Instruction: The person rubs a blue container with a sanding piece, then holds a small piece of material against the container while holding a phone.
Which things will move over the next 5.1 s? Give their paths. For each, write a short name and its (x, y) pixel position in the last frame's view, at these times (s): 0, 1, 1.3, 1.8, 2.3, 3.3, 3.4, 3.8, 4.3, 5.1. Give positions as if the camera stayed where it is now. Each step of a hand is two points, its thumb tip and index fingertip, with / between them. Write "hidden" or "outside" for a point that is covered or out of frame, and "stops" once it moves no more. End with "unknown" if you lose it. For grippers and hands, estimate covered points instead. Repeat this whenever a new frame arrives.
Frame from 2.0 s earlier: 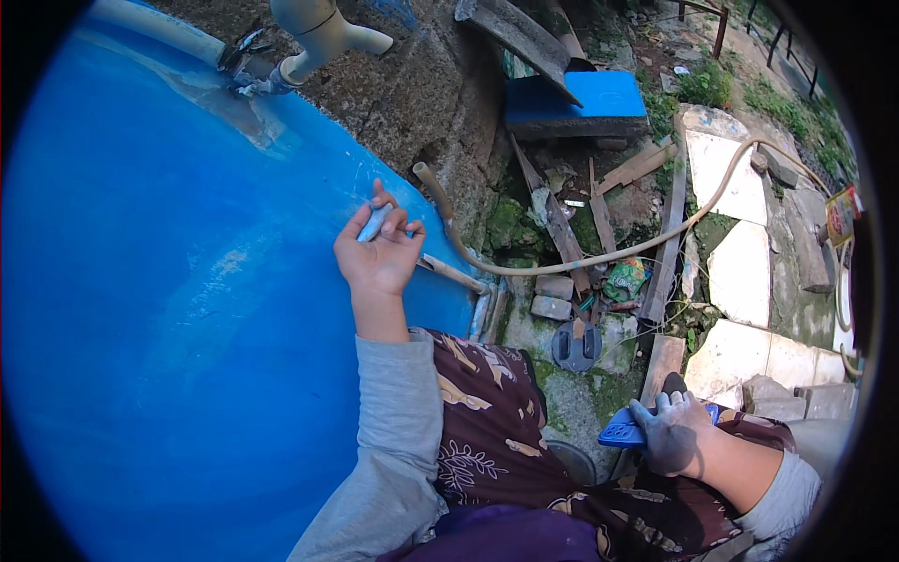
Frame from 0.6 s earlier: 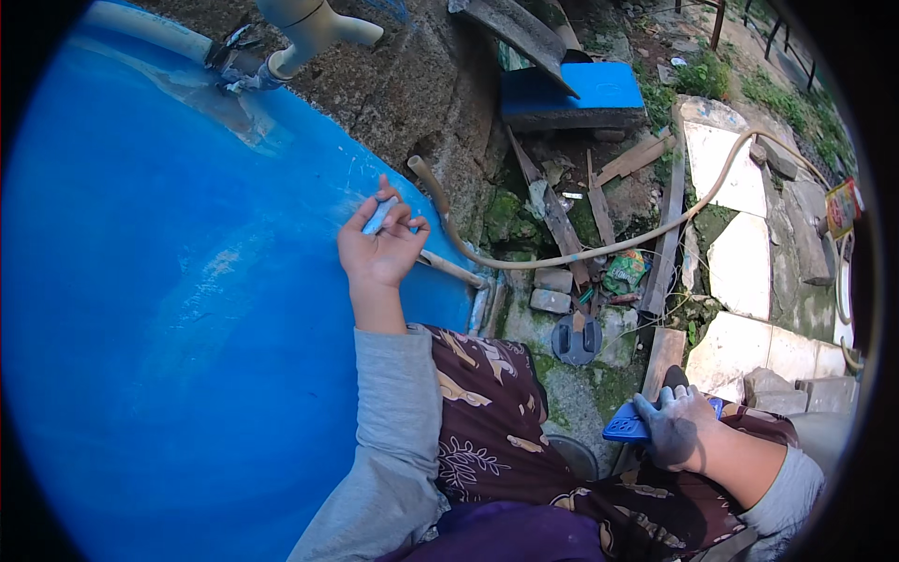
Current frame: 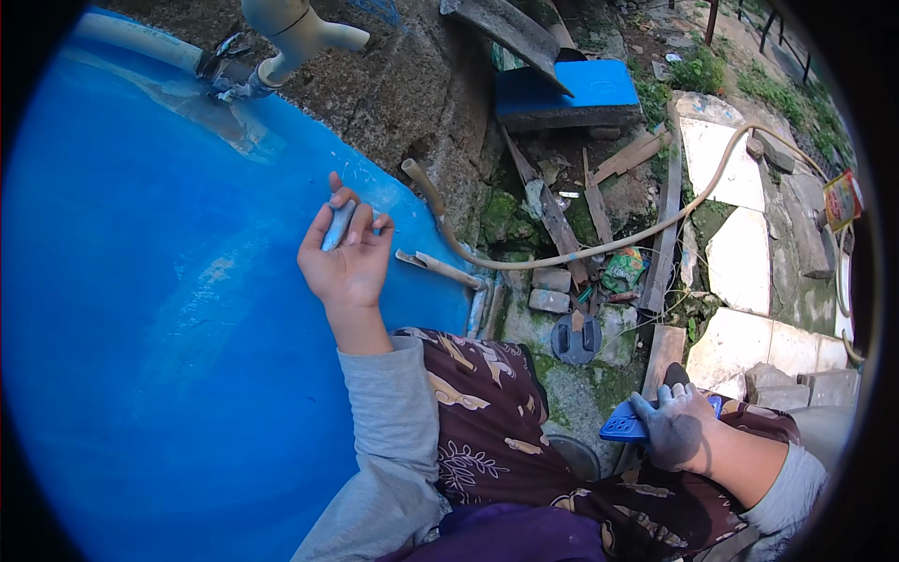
small pale blue sanding piece: (339, 225) (361, 221) (374, 217) (354, 223) (352, 218) (343, 223) (371, 217) (374, 214) (341, 227) (362, 218)
left hand: (329, 209)/(335, 174) (353, 207)/(361, 176) (364, 203)/(374, 174) (348, 207)/(357, 177) (339, 203)/(346, 170) (333, 206)/(339, 176) (356, 201)/(366, 172) (369, 199)/(378, 172) (333, 210)/(340, 179) (352, 202)/(358, 173)

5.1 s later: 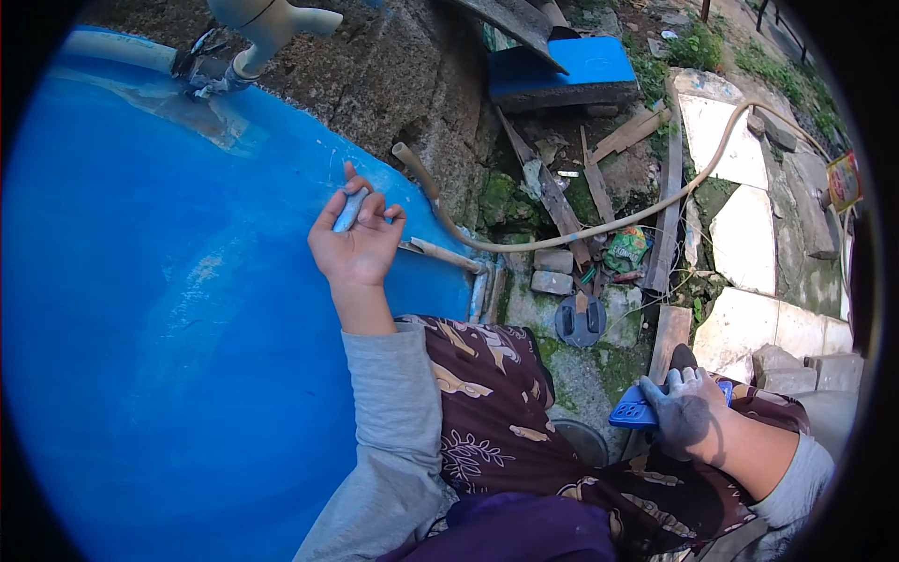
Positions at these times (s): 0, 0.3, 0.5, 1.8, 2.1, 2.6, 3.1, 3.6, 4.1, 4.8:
small pale blue sanding piece: (350, 211) (329, 219) (367, 205) (336, 216) (331, 219) (350, 207) (360, 209) (317, 223) (345, 210) (348, 209)
left hand: (338, 195)/(343, 165) (323, 203)/(329, 171) (362, 190)/(372, 160) (329, 199)/(334, 167) (323, 203)/(328, 171) (344, 192)/(350, 161) (348, 194)/(357, 163) (314, 205)/(319, 171) (333, 197)/(340, 165) (341, 194)/(348, 164)

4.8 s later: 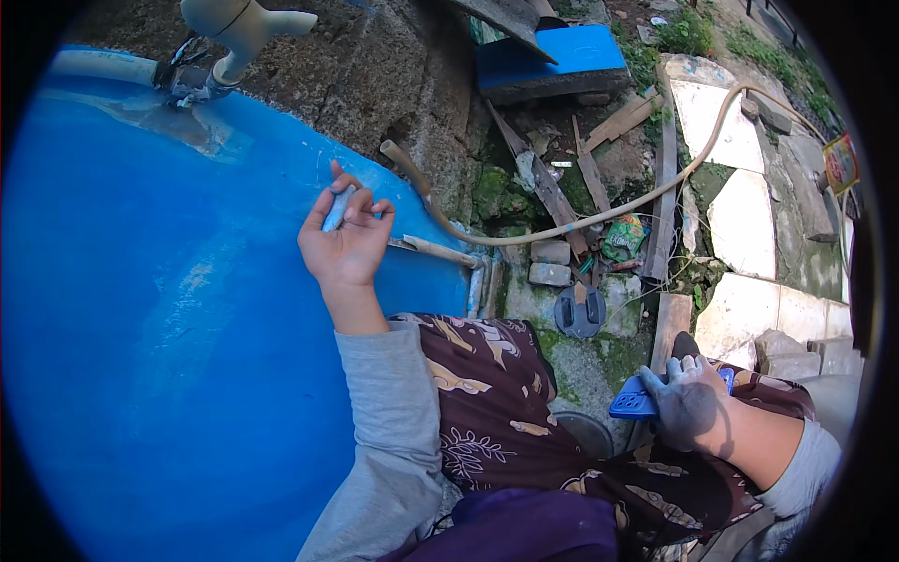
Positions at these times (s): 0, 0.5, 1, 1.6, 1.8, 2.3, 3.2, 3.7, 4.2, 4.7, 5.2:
small pale blue sanding piece: (339, 208) (344, 210) (332, 208) (343, 211) (347, 208) (334, 214) (360, 203) (329, 216) (344, 210) (350, 210) (321, 216)
left hand: (331, 193)/(336, 163) (336, 197)/(343, 167) (324, 192)/(332, 159) (333, 197)/(339, 167) (337, 194)/(343, 163) (326, 201)/(332, 170) (350, 192)/(357, 162) (327, 199)/(333, 168) (335, 195)/(344, 164) (341, 195)/(347, 164) (307, 201)/(316, 166)

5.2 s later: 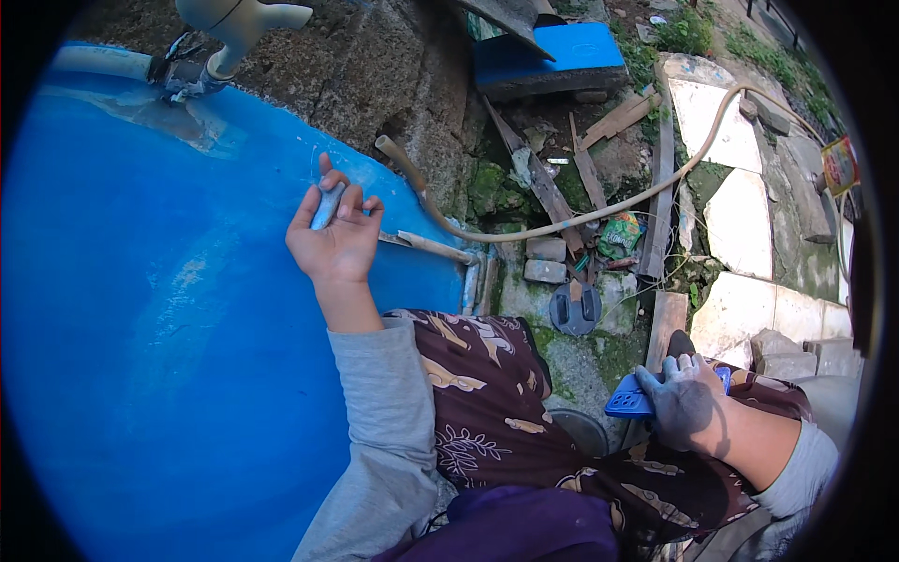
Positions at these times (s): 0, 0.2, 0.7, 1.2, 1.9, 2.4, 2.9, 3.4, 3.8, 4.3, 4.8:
small pale blue sanding piece: (327, 205) (345, 201) (334, 202) (338, 203) (359, 196) (334, 202) (341, 204) (343, 198) (351, 195) (330, 206) (355, 197)
left hand: (313, 190)/(322, 156) (343, 184)/(354, 154) (326, 188)/(331, 154) (327, 187)/(335, 154) (357, 180)/(366, 150) (327, 186)/(335, 153) (332, 188)/(340, 156) (326, 184)/(335, 150) (339, 184)/(348, 152) (325, 189)/(331, 158) (347, 182)/(355, 153)

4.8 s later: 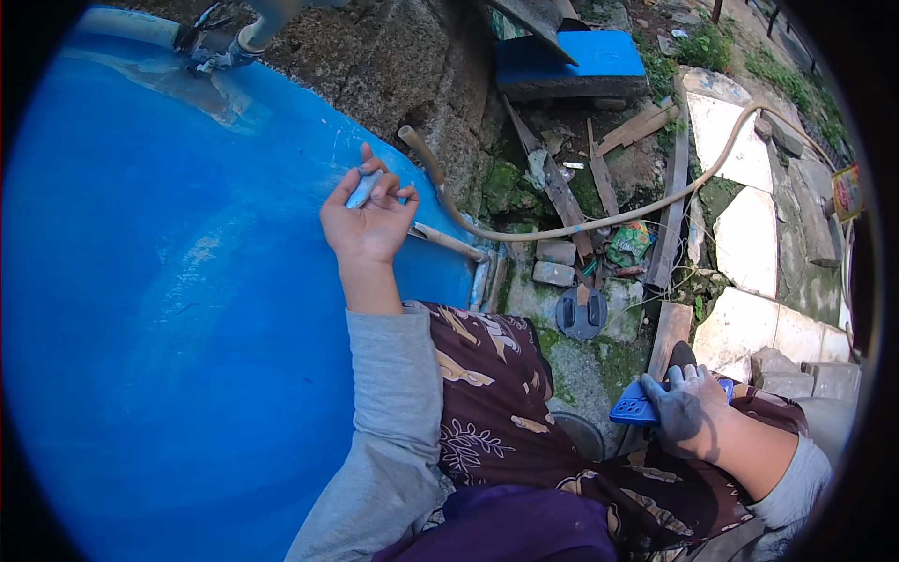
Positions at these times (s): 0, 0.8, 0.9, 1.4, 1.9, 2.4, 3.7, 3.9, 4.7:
small pale blue sanding piece: (364, 190) (337, 198) (353, 190) (340, 197) (363, 187) (358, 193) (327, 199) (362, 186) (371, 184)
left hand: (358, 174)/(367, 146) (331, 180)/(339, 148) (340, 176)/(349, 145) (331, 179)/(340, 146) (349, 171)/(360, 142) (353, 175)/(366, 148) (323, 180)/(332, 147) (353, 172)/(364, 143) (365, 169)/(376, 141)

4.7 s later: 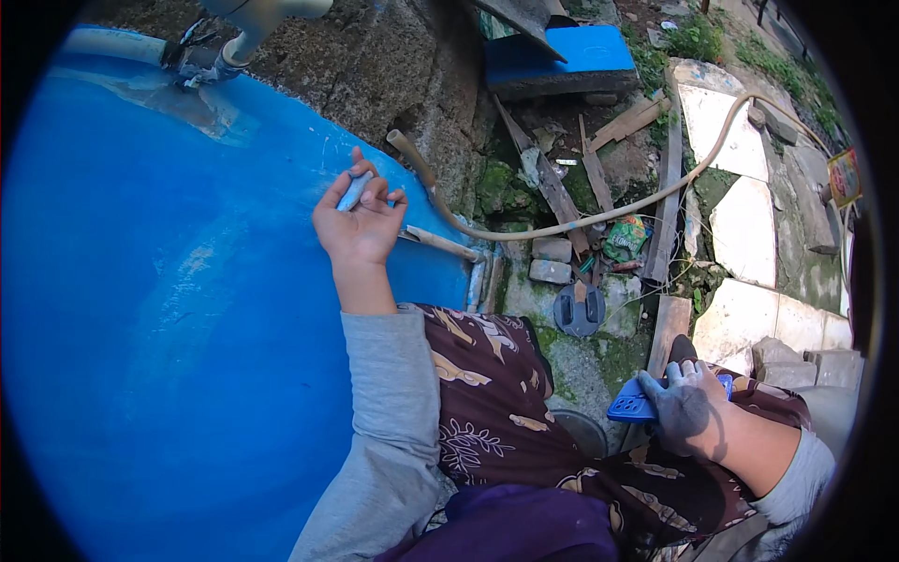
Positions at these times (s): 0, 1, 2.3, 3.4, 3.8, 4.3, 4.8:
small pale blue sanding piece: (354, 191) (304, 215) (324, 202) (319, 204) (320, 203) (346, 191) (348, 197)
left hand: (348, 177)/(357, 149) (294, 197)/(300, 163) (315, 187)/(324, 154) (312, 188)/(321, 153) (312, 187)/(322, 153) (334, 176)/(343, 145) (339, 182)/(347, 153)

